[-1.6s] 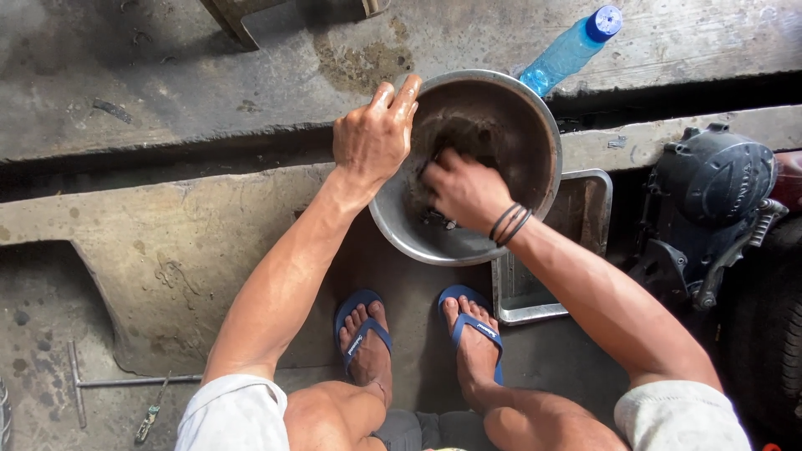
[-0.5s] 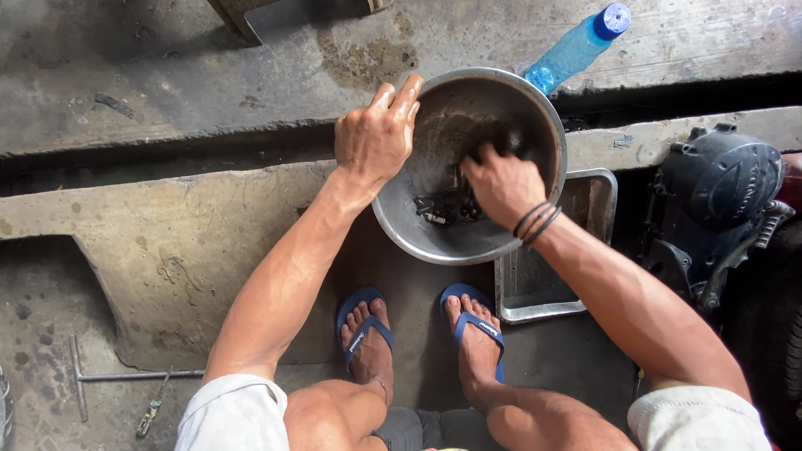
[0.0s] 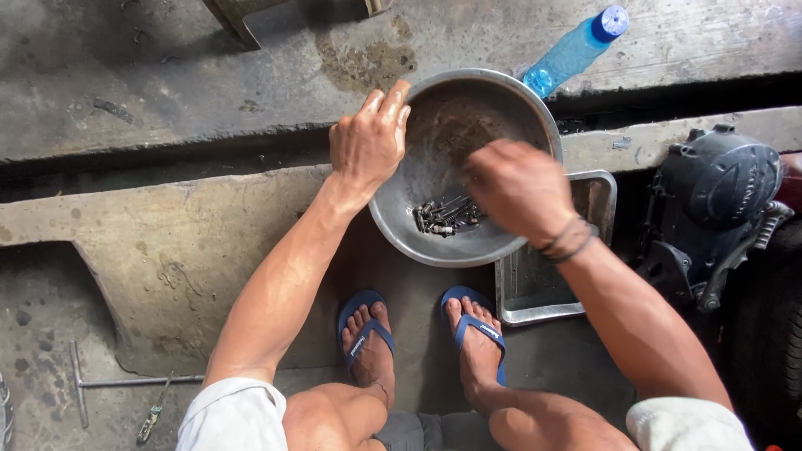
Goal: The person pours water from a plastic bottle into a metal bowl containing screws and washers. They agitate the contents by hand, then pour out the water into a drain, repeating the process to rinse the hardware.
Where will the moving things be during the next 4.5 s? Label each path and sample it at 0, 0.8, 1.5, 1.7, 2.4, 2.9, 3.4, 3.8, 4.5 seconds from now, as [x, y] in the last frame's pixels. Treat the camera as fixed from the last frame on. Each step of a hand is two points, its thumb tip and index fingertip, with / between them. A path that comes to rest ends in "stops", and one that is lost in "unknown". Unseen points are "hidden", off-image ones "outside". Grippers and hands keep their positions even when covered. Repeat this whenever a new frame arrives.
round metal bowl: [465, 168] [511, 70] [458, 125] [489, 69] [426, 83] [422, 102] [440, 99] [454, 77] [478, 123]
pile of screws and washers: [447, 215] [488, 125] [434, 125] [458, 100] [426, 45] [428, 89] [446, 74] [432, 107] [433, 129]
left hand: [407, 108]/[403, 82] [344, 85]/[360, 101] [320, 82]/[338, 94] [339, 89]/[349, 96] [290, 83]/[309, 111] [289, 81]/[315, 93] [304, 83]/[319, 91] [307, 80]/[326, 95] [325, 99]/[329, 90]
right hand: [464, 172]/[475, 170] [573, 139]/[593, 124] [536, 155]/[552, 145] [553, 126]/[570, 119] [510, 112]/[525, 98] [498, 122]/[512, 105] [516, 116]/[526, 97] [533, 104]/[547, 88] [554, 129]/[564, 111]

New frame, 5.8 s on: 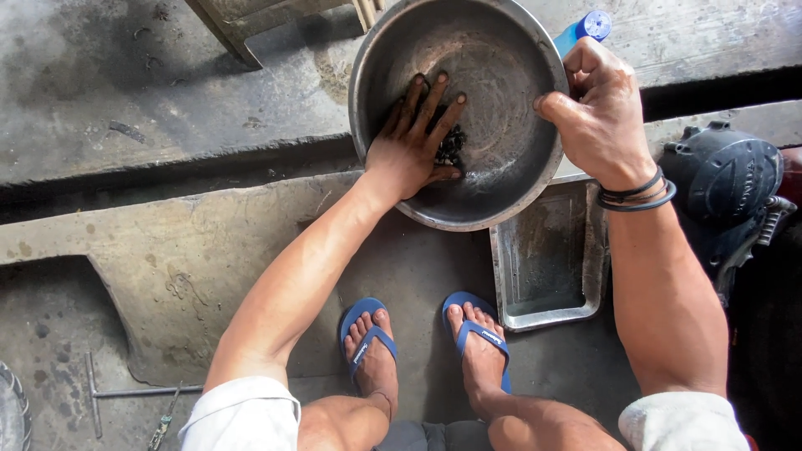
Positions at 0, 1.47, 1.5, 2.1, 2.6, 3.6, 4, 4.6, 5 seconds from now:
round metal bowl: [460, 110] [494, 96] [492, 97] [466, 91] [463, 90] [445, 81] [426, 77] [427, 79] [425, 68]
left hand: [458, 177]/[461, 101] [533, 103]/[466, 56] [533, 103]/[466, 56] [518, 92]/[455, 56] [520, 89]/[455, 52] [514, 78]/[451, 41] [511, 70]/[433, 33] [511, 67]/[440, 34] [504, 78]/[439, 36]
right hand: [547, 105]/[576, 97] [574, 92]/[597, 86] [572, 92]/[594, 85] [524, 92]/[549, 78] [519, 90]/[548, 80] [506, 87]/[517, 73] [479, 92]/[484, 70] [480, 95]/[486, 76] [459, 105]/[468, 87]

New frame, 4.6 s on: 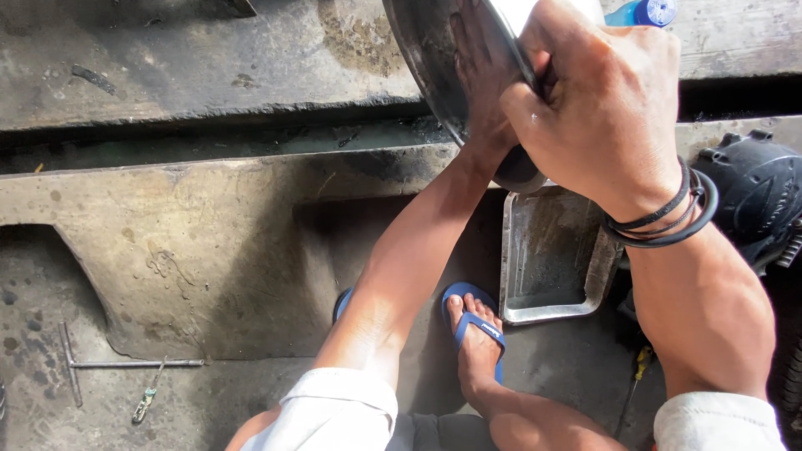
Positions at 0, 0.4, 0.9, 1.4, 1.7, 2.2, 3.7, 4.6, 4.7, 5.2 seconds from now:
round metal bowl: [474, 68] [478, 56] [478, 48] [510, 86] [476, 134] [465, 141] stops
blue plastic water bottle: [633, 16] [633, 16] [633, 16] [633, 16] [633, 16] [633, 16] [620, 46] [684, 98] [696, 139] [693, 163]
pile of screws and washers: hidden hidden hidden hidden [421, 164] [415, 174] [426, 213] stops
left hand: [557, 51]/outside [549, 64]/[475, 2] [550, 59]/[474, 3] [522, 89]/[493, 29] [460, 75]/[459, 59] [378, 90]/[369, 68] [446, 98]/[437, 38] [469, 119]/[473, 138] [458, 132]/[458, 153] [473, 164]/[455, 176]
right hand: [532, 92]/[545, 71] [508, 103]/[525, 85] [496, 117]/[512, 100] [593, 84]/[634, 77] [550, 131]/[581, 126] [548, 108]/[564, 118] [530, 94]/[529, 6] [578, 77]/[713, 32] [545, 104]/[693, 48] [539, 135]/[590, 79]

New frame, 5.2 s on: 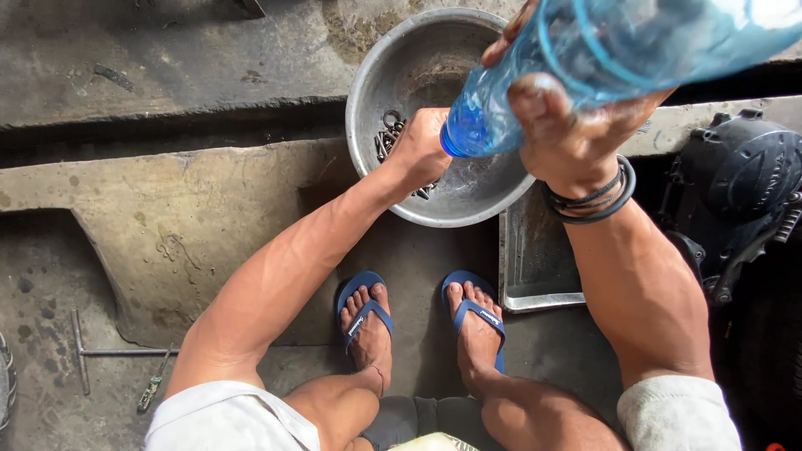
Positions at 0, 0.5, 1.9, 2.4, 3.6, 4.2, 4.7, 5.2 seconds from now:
blue plastic water bottle: [620, 50] [639, 80] [634, 119] [638, 128] [585, 64] [577, 38] [592, 50] [596, 71]
left hand: [464, 139]/[445, 149] [429, 80]/[412, 105] [414, 68]/[405, 92] [414, 67]/[407, 93] [488, 169]/[471, 46] [428, 109]/[467, 30] [333, 16]/[405, 10] [388, 39]/[422, 71]
right hand: [511, 80]/[554, 24] [598, 120]/[586, 50] [556, 195]/[567, 145] [556, 206]/[571, 155] [464, 160]/[526, 138] [540, 78]/[580, 73] [653, 76]/[692, 35] [648, 116]/[638, 102]

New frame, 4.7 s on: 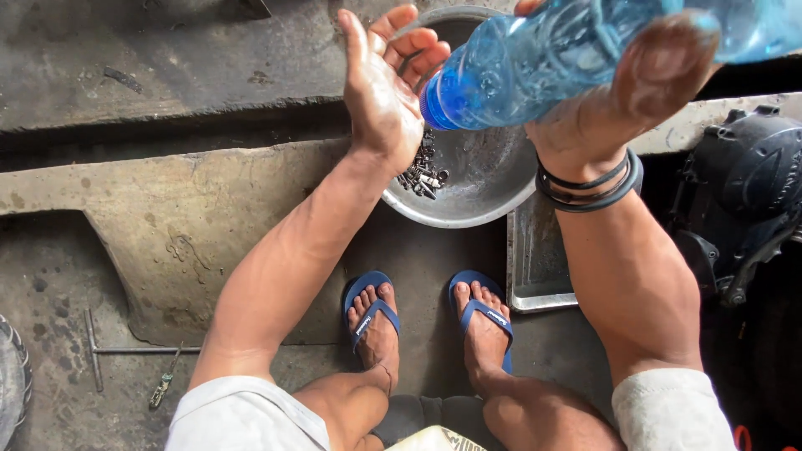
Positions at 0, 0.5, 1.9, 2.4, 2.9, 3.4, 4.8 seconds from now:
blue plastic water bottle: [601, 48] [606, 69] [604, 51] [405, 39] [415, 38] [429, 43] [425, 41]
left hand: [337, 18]/[410, 11] [393, 40]/[428, 72] [434, 75]/[472, 49] [463, 48]/outside [481, 57]/outside [484, 73]/outside [457, 84]/[414, 31]
right hand: [664, 73]/[706, 30] [659, 114]/[649, 99] [530, 78]/[549, 86] [471, 1]/[467, 34] [461, 19]/[461, 45] [488, 94]/[489, 105] [489, 138]/[495, 136]

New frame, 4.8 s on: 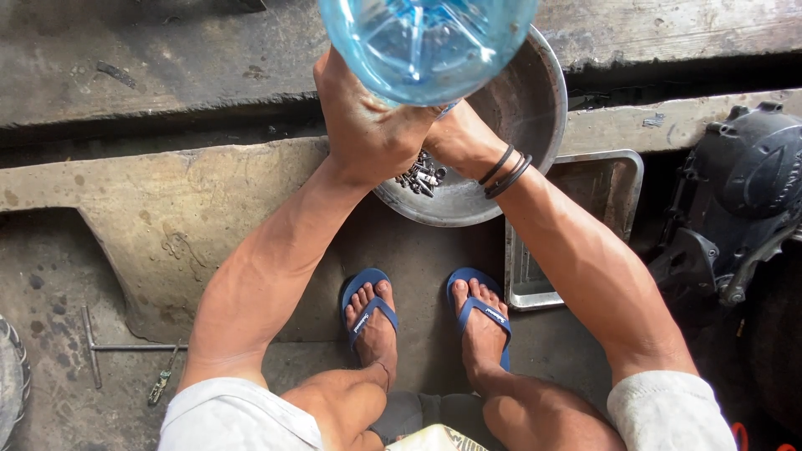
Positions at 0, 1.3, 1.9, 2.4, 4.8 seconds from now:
blue plastic water bottle: [424, 40] [387, 39] [433, 45] [424, 49] hidden
left hand: [457, 84]/[412, 29] [447, 48]/outside [481, 95]/[406, 40] [470, 95]/[422, 48] [451, 44]/[428, 74]
right hand: [489, 137]/[496, 135] [486, 68]/[453, 14] [453, 112]/[445, 42] [452, 107]/[452, 43] unknown

